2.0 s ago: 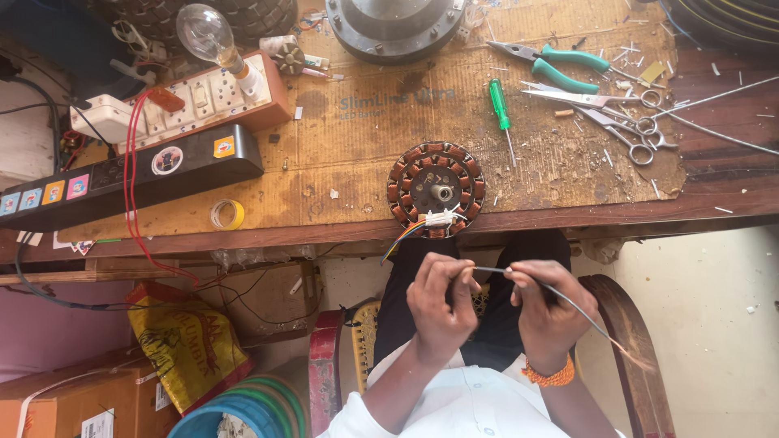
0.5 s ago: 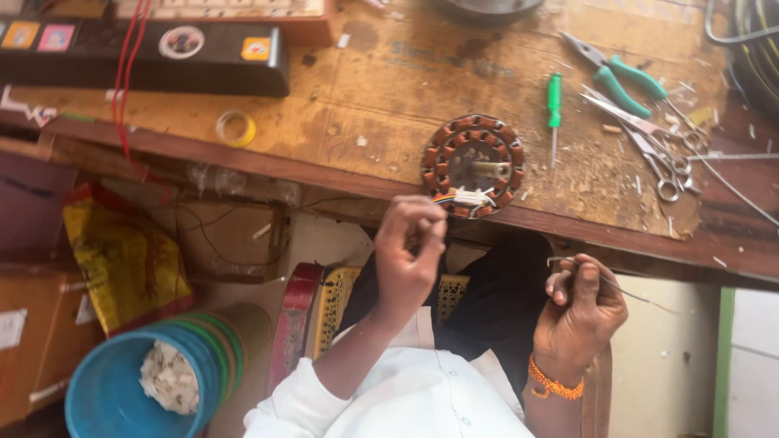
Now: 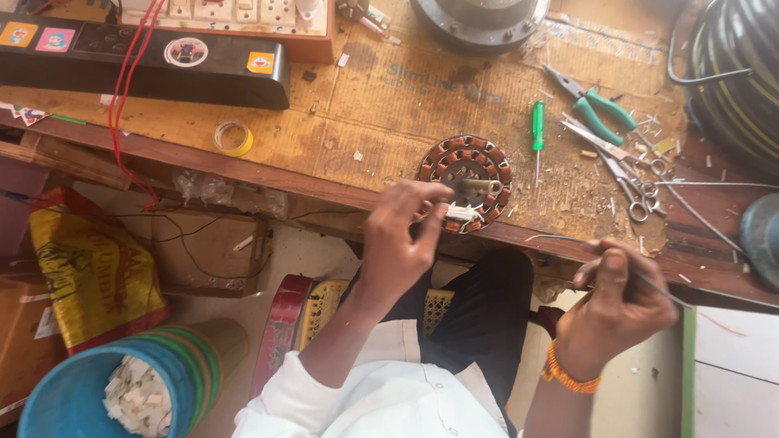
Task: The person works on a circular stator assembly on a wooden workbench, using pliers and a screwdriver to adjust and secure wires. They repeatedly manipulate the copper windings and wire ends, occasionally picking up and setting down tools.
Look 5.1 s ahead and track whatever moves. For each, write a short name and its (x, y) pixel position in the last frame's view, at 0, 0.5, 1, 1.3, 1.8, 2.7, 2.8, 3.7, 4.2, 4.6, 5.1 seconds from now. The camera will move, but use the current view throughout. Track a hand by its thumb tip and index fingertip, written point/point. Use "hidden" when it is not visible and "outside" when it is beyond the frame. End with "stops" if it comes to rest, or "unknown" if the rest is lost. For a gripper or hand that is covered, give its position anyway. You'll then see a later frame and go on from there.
thin grey wire with stripped copper end: (643, 277) (736, 220) (680, 252) (617, 280) (665, 253) (562, 238) (564, 240) (560, 251) (545, 214) (557, 224) (578, 183)
left hand: (439, 206)/(445, 191) (437, 200)/(437, 177) (476, 229)/(477, 193) (513, 244)/(521, 232) (466, 260)/(473, 255) (439, 309)/(440, 300) (430, 308)/(433, 301) (466, 307)/(465, 300) (464, 215)/(464, 207) (466, 187)/(464, 176) (475, 192)/(473, 183)
right hand: (616, 248)/(607, 244) (669, 191)/(686, 192) (612, 194)/(623, 191) (565, 246)/(582, 230) (626, 228)/(640, 222) (560, 209)/(559, 198) (556, 211)/(552, 201) (557, 232)/(547, 217) (538, 198)/(540, 189) (542, 202)/(539, 190) (562, 183)/(572, 172)

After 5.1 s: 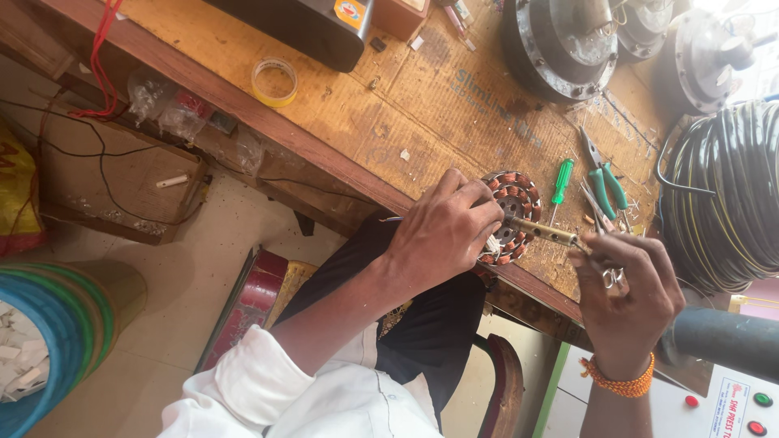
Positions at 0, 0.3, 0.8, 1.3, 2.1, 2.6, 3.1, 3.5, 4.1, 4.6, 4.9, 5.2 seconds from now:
round copper-wound stator with shaft: (502, 217) (502, 215) (504, 216) (498, 218) (501, 210) (494, 214) (493, 207) (491, 208) (489, 203) (494, 213) stops
thin grey wire with stripped copper end: (593, 252) (599, 251) (591, 246) (565, 232) (560, 221) (558, 221) (546, 208) (543, 206) hidden hidden hidden hidden
left hand: (495, 227)/(494, 218) (496, 229)/(495, 218) (494, 228)/(497, 218) (479, 216)/(484, 212) (477, 212)/(481, 210) (476, 218)/(485, 201) (474, 212)/(481, 199) (473, 213)/(478, 195) (474, 213)/(486, 190) (476, 222)/(484, 201) (471, 228)/(487, 202) (472, 220)/(482, 206)
right hand: (575, 246)/(593, 241) (583, 236)/(592, 239) (567, 236)/(580, 231) (554, 241)/(560, 233) (543, 227)/(552, 224) (539, 223)/(547, 226) (531, 207)/(539, 212) (540, 200)/(546, 203) (520, 171)/(541, 184) (534, 220)/(550, 227) (534, 220)/(549, 221) (543, 242)/(554, 225)

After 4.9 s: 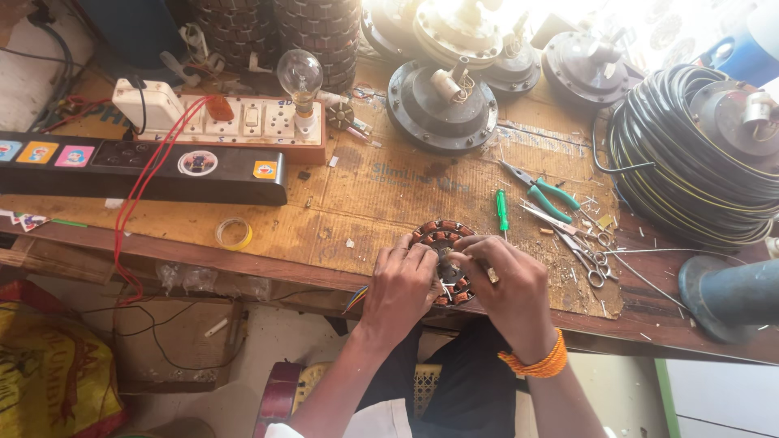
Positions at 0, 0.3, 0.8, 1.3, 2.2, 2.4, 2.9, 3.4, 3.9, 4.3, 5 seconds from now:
thin grey wire with stripped copper end: hidden hidden hidden (437, 255) (497, 249) (502, 260) (468, 257) (502, 245) (492, 243) (496, 252) (501, 276)
left hand: (432, 277)/(431, 251) (428, 271)/(428, 256) (427, 265)/(425, 254) (423, 263)/(421, 255) (426, 269)/(428, 258) (429, 259)/(427, 248) (441, 255)/(443, 230) (397, 258)/(398, 239) (454, 199)/(467, 190) (456, 220)/(457, 210) (464, 248)/(462, 238)
right hand: (454, 256)/(464, 251) (464, 270)/(465, 254) (448, 257)/(463, 248) (459, 254)/(467, 249) (526, 254)/(517, 260) (529, 241)/(511, 241) (443, 253)/(433, 235) (463, 235)/(460, 234) (476, 250)/(479, 243) (476, 243)/(473, 231) (481, 248)/(479, 240)

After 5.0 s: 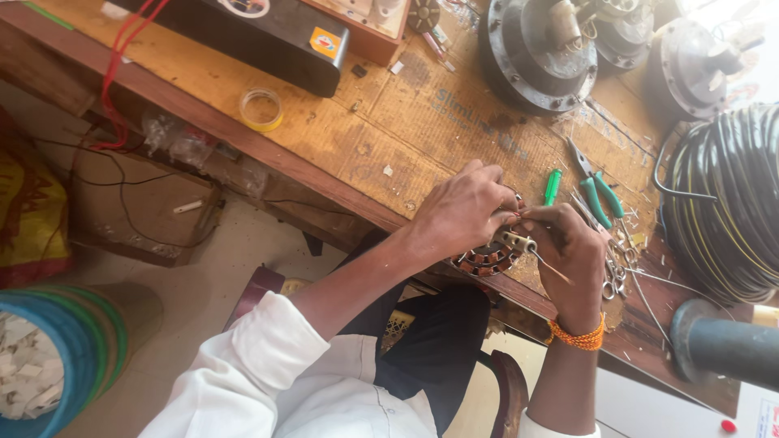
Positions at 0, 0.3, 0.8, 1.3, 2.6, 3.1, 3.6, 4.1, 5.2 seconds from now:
round copper-wound stator with shaft: (489, 238) (483, 243) (504, 249) (501, 237) (510, 244) (496, 235) (503, 239) (506, 241) (494, 232)
thin grey wire with stripped copper end: (540, 259) (520, 255) (511, 266) (505, 247) hidden hidden hidden hidden hidden
left hand: (512, 218)/(512, 206) (502, 218)/(503, 215) (517, 226)/(528, 217) (504, 220)/(511, 207) (516, 221)/(526, 212) (511, 220)/(520, 210) (508, 221)/(514, 214) (491, 213)/(519, 209) (452, 196)/(471, 186)
right hand: (528, 223)/(528, 215) (519, 225)/(518, 216) (530, 222)/(520, 217) (529, 239)/(531, 212) (531, 241)/(532, 218) (513, 223)/(510, 226) (523, 237)/(528, 216) (547, 208)/(535, 220) (538, 232)/(531, 225)

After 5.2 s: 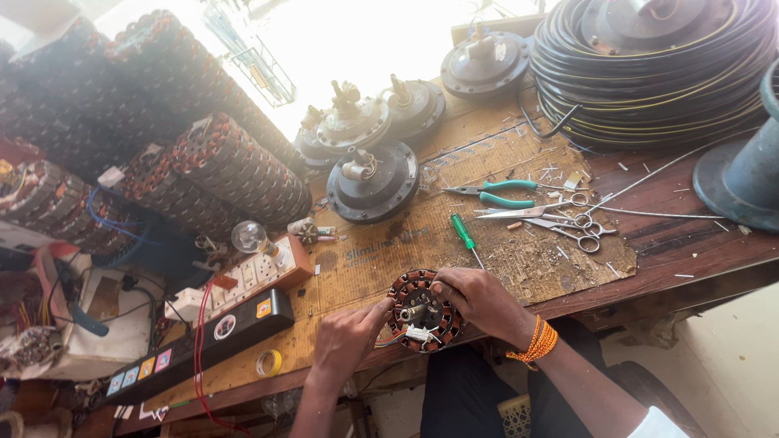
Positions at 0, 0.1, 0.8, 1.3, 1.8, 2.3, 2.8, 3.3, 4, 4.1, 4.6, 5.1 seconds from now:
round copper-wound stator with shaft: (425, 310) (425, 309) (415, 310) (401, 317) (414, 309) (413, 308) (405, 326) (414, 319) (409, 319) (408, 320) (410, 322) (402, 323)
thin grey wire with stripped copper end: hidden hidden (436, 298) (423, 301) (409, 304) hidden hidden hidden hidden hidden hidden hidden
left hand: (385, 315)/(389, 298) (381, 319)/(380, 300) (381, 314)/(377, 309) (376, 319)/(374, 312) (386, 319)/(389, 311) (412, 321)/(405, 322) (423, 317)/(414, 294) (421, 304)/(410, 290) (400, 315)/(400, 301) (399, 322)/(400, 306) (402, 332)/(407, 306) (402, 324)/(396, 312)
right hand: (435, 289)/(438, 284) (435, 289)/(439, 285) (435, 294)/(432, 289) (397, 316)/(393, 309) (407, 291)/(405, 290) (415, 334)/(407, 297) (394, 322)/(368, 305) (430, 326)/(434, 301) (428, 320)/(419, 309) (436, 322)/(417, 306) (442, 320)/(429, 299) (430, 325)/(422, 311)

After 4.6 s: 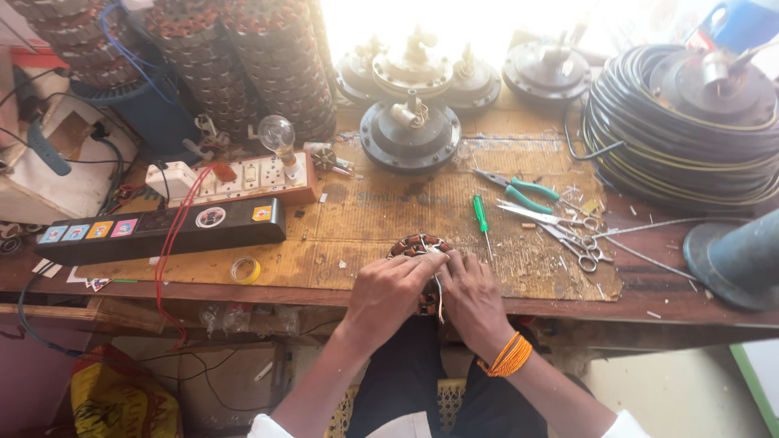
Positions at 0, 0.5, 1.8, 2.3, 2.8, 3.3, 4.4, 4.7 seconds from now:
thin grey wire with stripped copper end: hidden hidden (445, 289) (441, 284) (460, 290) (448, 288) (463, 294) (456, 278)
left hand: (422, 278)/(440, 255) (428, 270)/(427, 256) (419, 260)/(416, 238) (419, 266)/(420, 246) (428, 265)/(430, 252) (429, 256)/(426, 251) (432, 274)/(427, 261) (439, 268)/(439, 250)
right hand: (451, 285)/(446, 260) (436, 286)/(433, 270) (436, 286)/(431, 271) (459, 290)/(456, 276) (445, 292)/(441, 279) (442, 273)/(442, 263) (440, 279)/(439, 267) (442, 287)/(444, 269)

